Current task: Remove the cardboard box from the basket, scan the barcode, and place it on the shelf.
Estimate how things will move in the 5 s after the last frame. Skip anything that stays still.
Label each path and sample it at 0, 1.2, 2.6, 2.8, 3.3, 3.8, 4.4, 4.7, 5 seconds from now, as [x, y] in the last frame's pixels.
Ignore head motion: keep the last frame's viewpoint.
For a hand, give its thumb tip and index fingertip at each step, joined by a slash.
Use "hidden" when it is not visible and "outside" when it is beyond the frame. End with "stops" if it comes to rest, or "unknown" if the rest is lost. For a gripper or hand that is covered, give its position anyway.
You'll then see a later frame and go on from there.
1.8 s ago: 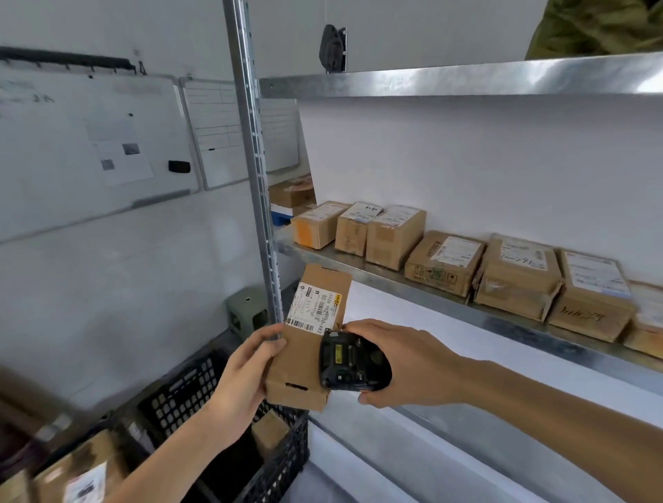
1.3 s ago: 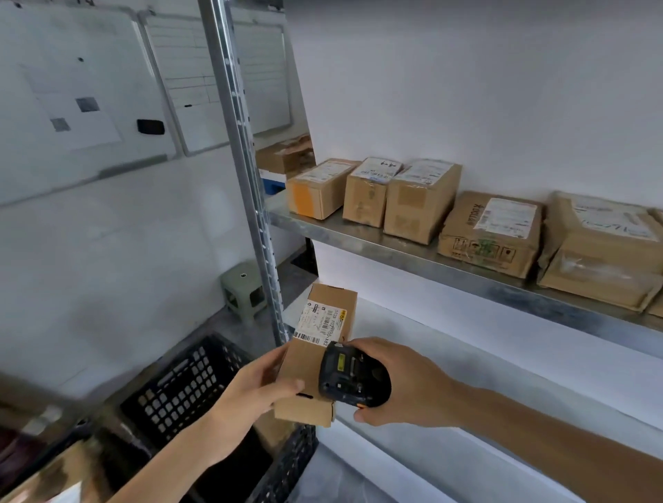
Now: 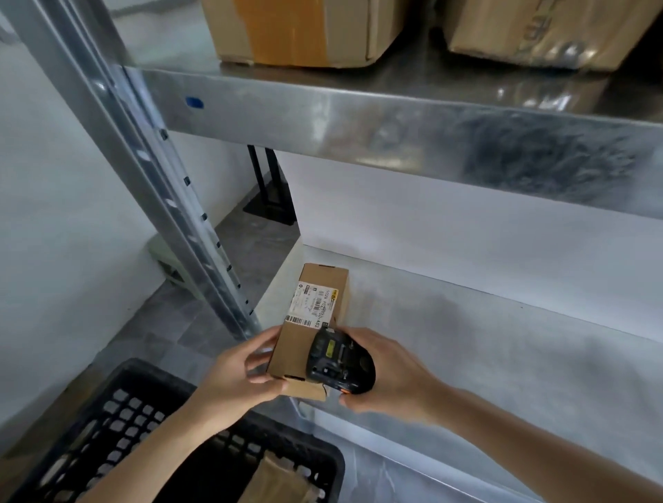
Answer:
black handheld barcode scanner: [341, 361] [346, 319] [257, 490] [262, 480] [263, 482] [259, 487] outside outside outside
slim cardboard box with yellow-marked label: [309, 329] [311, 289] [308, 309] stops
cardboard box marked 3753: [278, 483] [278, 483] [278, 483] [278, 483] outside outside outside outside outside
left hand: [282, 394]/[288, 335] [294, 346]/[280, 292] outside outside outside/[237, 502] outside outside outside outside
right hand: [342, 397]/[330, 332] [347, 350]/[338, 300] outside/[269, 496] outside/[275, 486] outside/[273, 491] outside/[263, 498] outside outside outside

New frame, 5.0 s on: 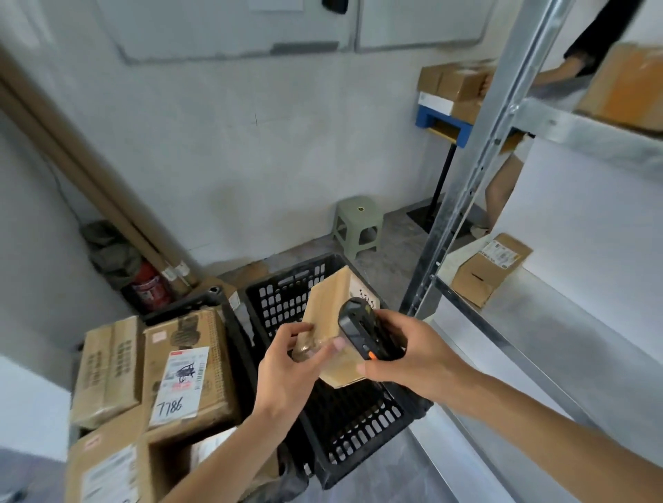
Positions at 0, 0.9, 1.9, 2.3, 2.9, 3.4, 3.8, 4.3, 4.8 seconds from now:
black handheld barcode scanner: [368, 331] [482, 370] hidden hidden hidden hidden hidden hidden outside
cardboard box marked 3753: [338, 326] [372, 317] outside outside outside outside outside [654, 441] [567, 383]
left hand: [343, 341]/[317, 324] [343, 404]/[318, 365] unknown
right hand: [358, 370]/[353, 328] [444, 443]/[446, 357] unknown

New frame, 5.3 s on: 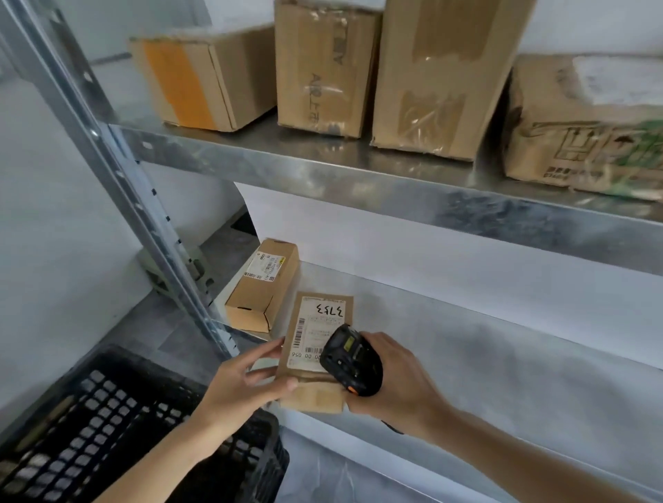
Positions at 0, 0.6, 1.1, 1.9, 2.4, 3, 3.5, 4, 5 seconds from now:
black handheld barcode scanner: [351, 361] [328, 328] [327, 307] [330, 316] [172, 398] outside outside outside hidden
cardboard box marked 3753: [316, 351] [305, 319] [308, 302] stops
left hand: [297, 391]/[289, 341] [281, 351]/[283, 310] [287, 324]/[285, 287] [274, 329]/[269, 290] [38, 446]/[31, 404] unknown
right hand: [348, 400]/[343, 340] [318, 355]/[328, 312] [317, 328]/[327, 292] [325, 343]/[331, 298] [166, 453]/[163, 356] unknown

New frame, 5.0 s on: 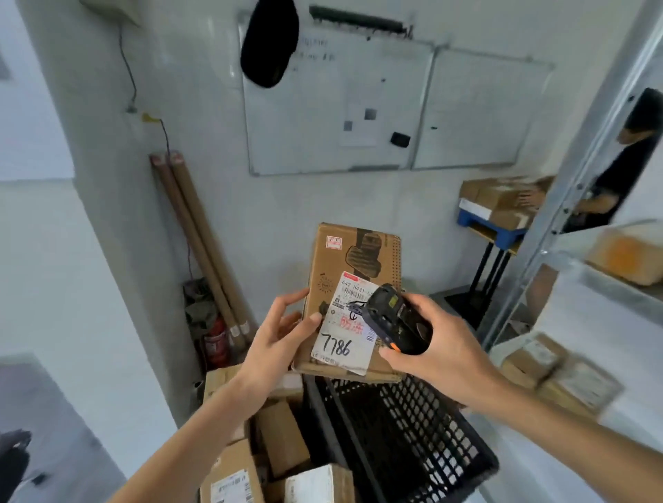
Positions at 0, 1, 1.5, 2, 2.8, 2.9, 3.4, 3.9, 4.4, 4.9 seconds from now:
black handheld barcode scanner: [397, 319] hidden hidden hidden hidden hidden hidden outside outside outside
printed cardboard box marked 7786: [350, 303] hidden hidden hidden hidden hidden hidden outside outside outside

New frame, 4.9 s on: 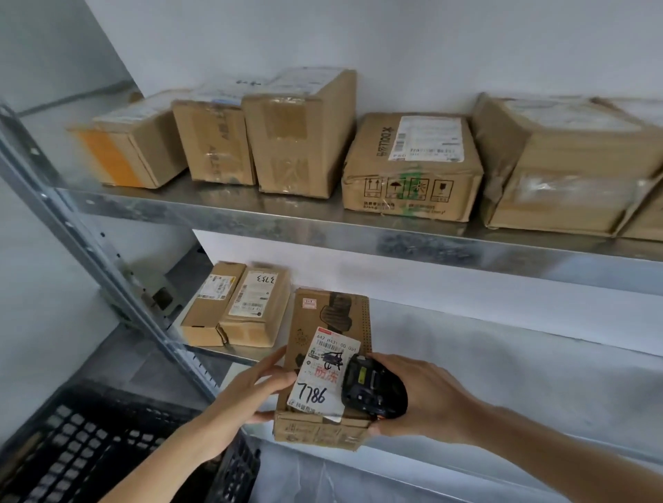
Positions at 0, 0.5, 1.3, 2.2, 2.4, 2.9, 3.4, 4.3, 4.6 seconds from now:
black handheld barcode scanner: [374, 388] [352, 369] [345, 346] [342, 339] [303, 347] outside outside outside outside
printed cardboard box marked 7786: [324, 368] [316, 350] [314, 332] [317, 327] stops
left hand: [301, 370]/[292, 341] [290, 356]/[283, 332] [290, 377]/[285, 320] [274, 357]/[262, 311] [227, 363]/[219, 324] outside outside outside outside
right hand: [369, 428]/[358, 356] [350, 402]/[344, 343] [339, 375]/[338, 322] [334, 368]/[334, 319] [297, 385]/[295, 320] outside outside outside outside

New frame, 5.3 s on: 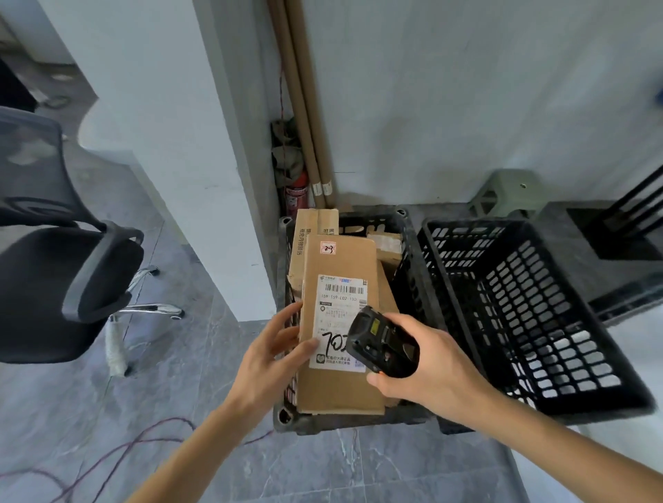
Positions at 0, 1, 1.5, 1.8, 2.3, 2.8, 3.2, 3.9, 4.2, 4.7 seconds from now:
long cardboard box marked 7022: [339, 324] hidden hidden hidden hidden hidden hidden hidden hidden outside

